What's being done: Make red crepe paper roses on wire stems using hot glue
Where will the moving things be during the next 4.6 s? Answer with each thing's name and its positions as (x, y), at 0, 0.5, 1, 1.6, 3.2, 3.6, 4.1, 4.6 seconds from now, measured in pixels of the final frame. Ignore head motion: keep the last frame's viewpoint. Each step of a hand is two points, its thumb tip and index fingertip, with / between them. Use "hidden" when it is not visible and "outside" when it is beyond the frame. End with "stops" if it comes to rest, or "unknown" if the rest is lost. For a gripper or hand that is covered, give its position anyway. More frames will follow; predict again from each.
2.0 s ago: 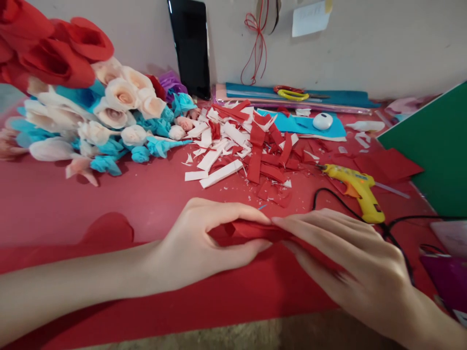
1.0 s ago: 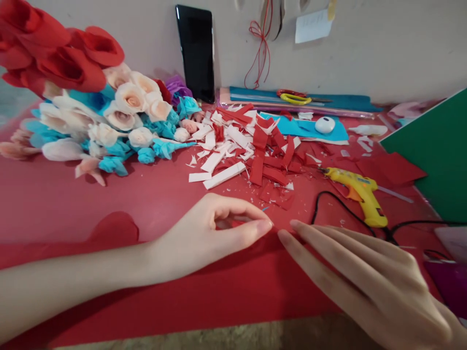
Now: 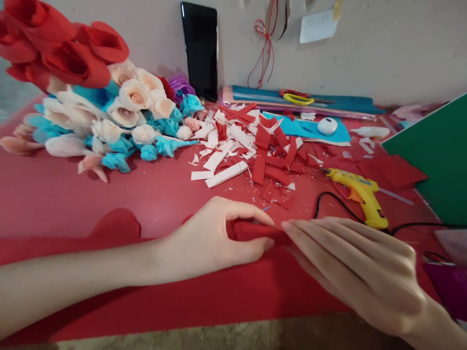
red crepe paper rose on wire stem: (254, 231) (250, 225) (250, 232) (256, 223) (233, 173) stops
left hand: (269, 239)/(277, 236) (268, 224)/(273, 219) (283, 258)/(297, 216) (295, 263)/(298, 221) (254, 198)/(274, 217) (245, 193)/(269, 205) (242, 195)/(269, 206) (238, 193)/(266, 205)
right hand: (312, 256)/(290, 236) (296, 241)/(286, 233) (287, 239)/(273, 237) (287, 246)/(266, 257) (213, 78)/(219, 77) (211, 87)/(215, 84) unknown

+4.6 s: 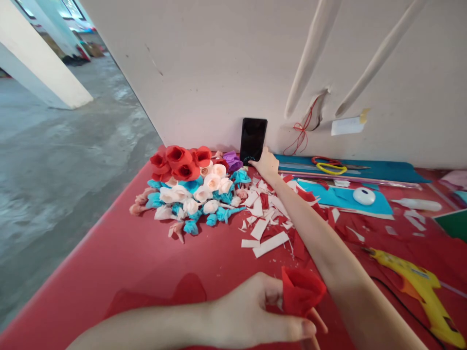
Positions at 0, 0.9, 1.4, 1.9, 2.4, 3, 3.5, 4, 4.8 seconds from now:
red crepe paper rose on wire stem: (301, 291) (262, 240) (282, 275) (331, 286) (343, 291) (327, 298) (323, 297) (413, 347) outside
red crepe paper petal: hidden hidden hidden outside outside (255, 317) (280, 326) (404, 337) outside
left hand: (313, 326)/(330, 335) (279, 255)/(299, 257) (309, 310)/(317, 290) outside outside/(252, 337) (251, 308)/(252, 301) (257, 298)/(258, 295) outside/(386, 307) outside

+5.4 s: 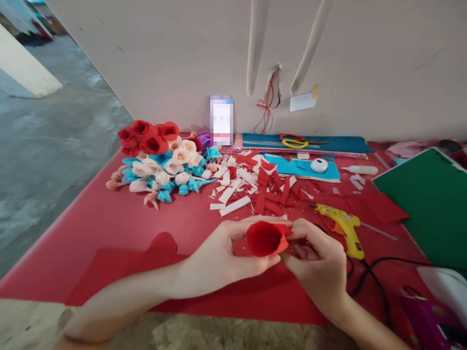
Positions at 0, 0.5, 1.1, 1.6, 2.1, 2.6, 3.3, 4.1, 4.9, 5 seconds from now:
red crepe paper rose on wire stem: (266, 238) (260, 216) (265, 220) (275, 222) (269, 231) (265, 252) (262, 246) stops
red crepe paper petal: (255, 236) (248, 212) (251, 215) hidden hidden hidden hidden hidden hidden hidden
left hand: (278, 258)/(293, 229) (269, 229)/(281, 213) (273, 232)/(287, 217) (230, 188)/(269, 187) (260, 246)/(276, 212) (264, 266)/(291, 227) (261, 251)/(279, 249) (264, 258)/(279, 255) stops
right hand: (274, 242)/(286, 248) (273, 247)/(276, 225) (274, 244)/(273, 233) (290, 241)/(288, 240) (286, 245)/(286, 246) (280, 260)/(284, 259) (281, 252)/(280, 250) stops

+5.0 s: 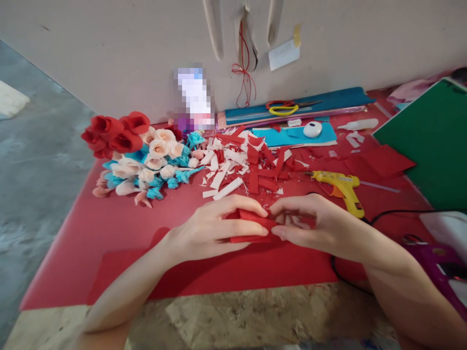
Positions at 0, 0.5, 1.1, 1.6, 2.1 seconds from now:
red crepe paper rose on wire stem: (252, 226) (252, 226) (252, 235) (244, 216) (241, 209)
yellow hot glue gun: (343, 186) (343, 186) (343, 186) (343, 186) (351, 181)
left hand: (249, 237)/(264, 233) (251, 235)/(264, 234) (250, 241)/(264, 241) (242, 223)/(257, 221) (242, 216)/(254, 214)
right hand: (271, 229)/(269, 226) (272, 230)/(271, 229) (272, 235)/(269, 232) (343, 183)/(338, 177) (348, 189)/(349, 186)

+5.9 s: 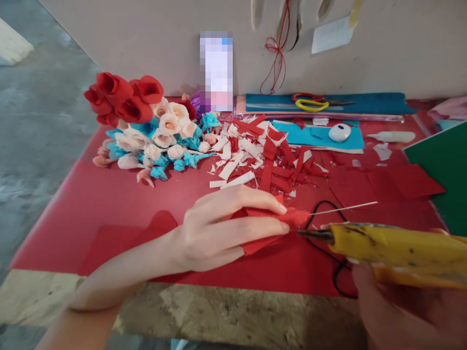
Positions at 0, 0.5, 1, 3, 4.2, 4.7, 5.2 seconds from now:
red crepe paper rose on wire stem: (270, 224) (270, 225) (267, 217) (270, 249) (275, 259) (295, 215) (292, 213)
yellow hot glue gun: hidden hidden (425, 223) (380, 206) stops
left hand: (273, 232)/(284, 231) (274, 233)/(283, 232) (269, 220)/(276, 217) (271, 252)/(291, 255) (280, 269)/(292, 280) (281, 246)/(301, 204) (282, 238)/(290, 224)

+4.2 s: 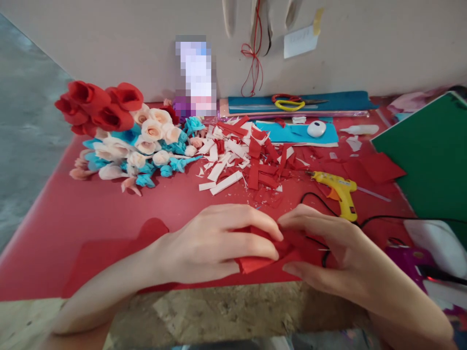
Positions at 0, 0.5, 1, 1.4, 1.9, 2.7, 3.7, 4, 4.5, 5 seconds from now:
red crepe paper rose on wire stem: (263, 248) (277, 206) (275, 204) (270, 207) (274, 205) (274, 208) (271, 208) (278, 204) (289, 205) (288, 207)
left hand: (265, 254)/(277, 263) (267, 235)/(280, 194) (267, 228)/(273, 214) (263, 218)/(272, 215) (265, 225)/(270, 215) (262, 217)/(267, 217) (260, 221)/(271, 214) (261, 226)/(272, 197) (267, 220)/(271, 220) (266, 220)/(268, 223)
right hand: (283, 262)/(277, 239) (285, 235)/(277, 219) (273, 234)/(271, 226) (271, 237)/(268, 229) (269, 235)/(268, 227) (264, 241)/(268, 227) (261, 237)/(269, 226) (265, 238)/(270, 221) (265, 240)/(272, 210) (266, 243)/(279, 223)

